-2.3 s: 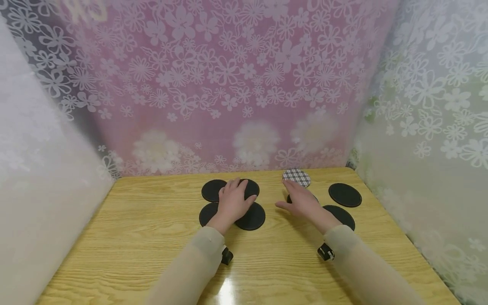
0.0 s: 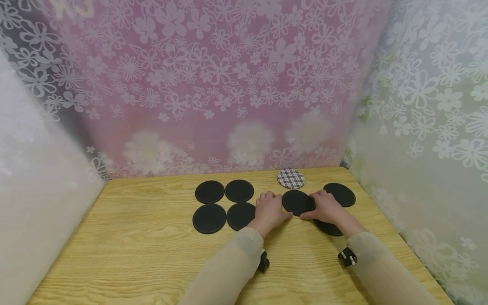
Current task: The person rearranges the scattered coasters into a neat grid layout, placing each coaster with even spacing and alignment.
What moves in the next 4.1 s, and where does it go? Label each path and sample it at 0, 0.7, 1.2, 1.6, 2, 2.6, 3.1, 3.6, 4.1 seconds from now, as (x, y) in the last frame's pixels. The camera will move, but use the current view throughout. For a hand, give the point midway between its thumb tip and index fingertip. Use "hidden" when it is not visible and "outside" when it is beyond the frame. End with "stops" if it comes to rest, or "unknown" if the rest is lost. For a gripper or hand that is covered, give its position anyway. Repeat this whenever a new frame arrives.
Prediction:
black round coaster: (297, 202) (297, 203) (296, 203) (295, 203) (292, 201) (280, 203) (275, 205) (276, 208) (275, 212)
left hand: (292, 205) (291, 207) (290, 206) (289, 206) (287, 203) (274, 204) (269, 206) (269, 211) (270, 213)
right hand: (311, 206) (311, 207) (309, 206) (308, 205) (305, 204) (292, 205) (287, 208) (289, 210) (288, 213)

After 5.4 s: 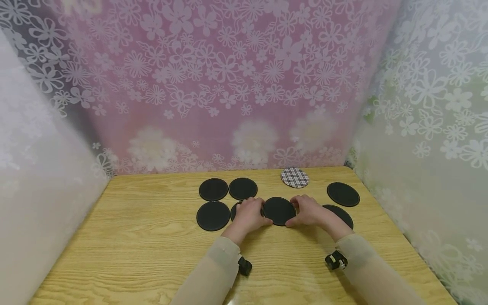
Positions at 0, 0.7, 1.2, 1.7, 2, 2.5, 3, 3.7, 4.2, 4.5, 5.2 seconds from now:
plaid round coaster: (295, 177) (295, 177) (295, 177) (295, 177) (295, 177) (293, 179) (290, 180) (290, 182) (290, 179) (290, 179) (282, 178)
left hand: (274, 212) (279, 189) (281, 180) (281, 179) (281, 180) (283, 183) (285, 186) (285, 188) (285, 188) (285, 188) (277, 184)
right hand: (293, 213) (299, 189) (301, 180) (305, 179) (306, 179) (304, 182) (304, 186) (303, 189) (304, 180) (306, 176) (299, 175)

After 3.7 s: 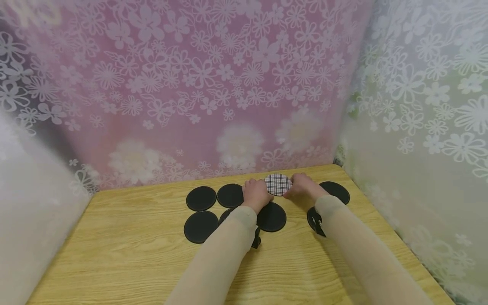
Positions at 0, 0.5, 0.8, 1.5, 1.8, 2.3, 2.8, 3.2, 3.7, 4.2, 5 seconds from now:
plaid round coaster: (278, 185) (277, 181) (278, 182) (269, 182) (265, 184) (262, 188) stops
left hand: (274, 191) (273, 191) (274, 192) (265, 188) (262, 190) (258, 194) (257, 196) (257, 194) stops
right hand: (292, 191) (293, 182) (294, 178) (287, 178) (283, 180) (279, 182) (278, 185) (278, 186) stops

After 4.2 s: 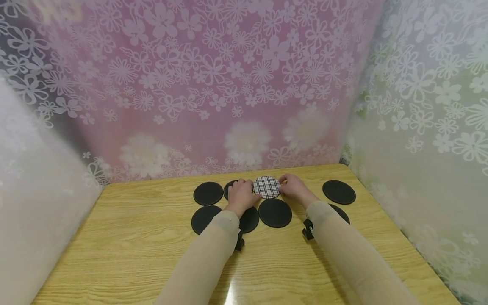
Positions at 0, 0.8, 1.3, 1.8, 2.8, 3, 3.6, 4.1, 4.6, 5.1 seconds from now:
left hand: (262, 189) (264, 189) (273, 192) (285, 197) (315, 213) (317, 215) (325, 223) stops
right hand: (284, 185) (286, 186) (297, 192) (314, 204) (342, 221) (344, 222) (347, 224) stops

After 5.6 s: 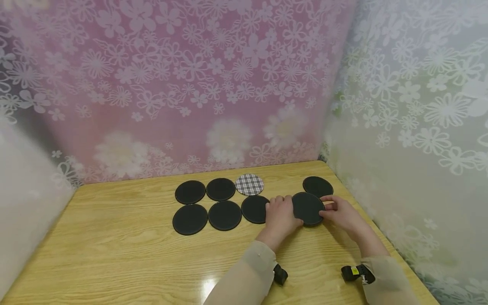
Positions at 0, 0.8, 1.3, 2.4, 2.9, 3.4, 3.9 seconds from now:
black round coaster: (307, 208) (291, 198) (289, 201) stops
left hand: (302, 211) (285, 202) (283, 205) (283, 205) (282, 206) (282, 206) (285, 201)
right hand: (325, 205) (308, 193) (306, 195) (304, 199) (304, 200) (305, 199) (309, 198)

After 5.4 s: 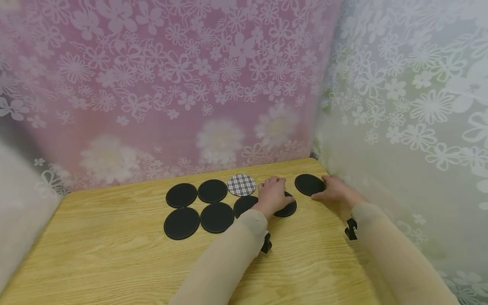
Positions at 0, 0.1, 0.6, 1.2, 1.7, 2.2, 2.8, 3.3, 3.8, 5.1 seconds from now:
black round coaster: (310, 185) (310, 185) (308, 186) (306, 188) (307, 189) (308, 187) (296, 179) (279, 176) (270, 175) (269, 180)
left hand: (295, 188) (296, 189) (300, 193) (301, 197) (301, 195) (304, 194) (292, 182) (276, 179) (266, 180) (264, 182)
right hand: (322, 186) (322, 187) (322, 190) (322, 192) (324, 195) (325, 185) (313, 178) (297, 173) (286, 172) (284, 178)

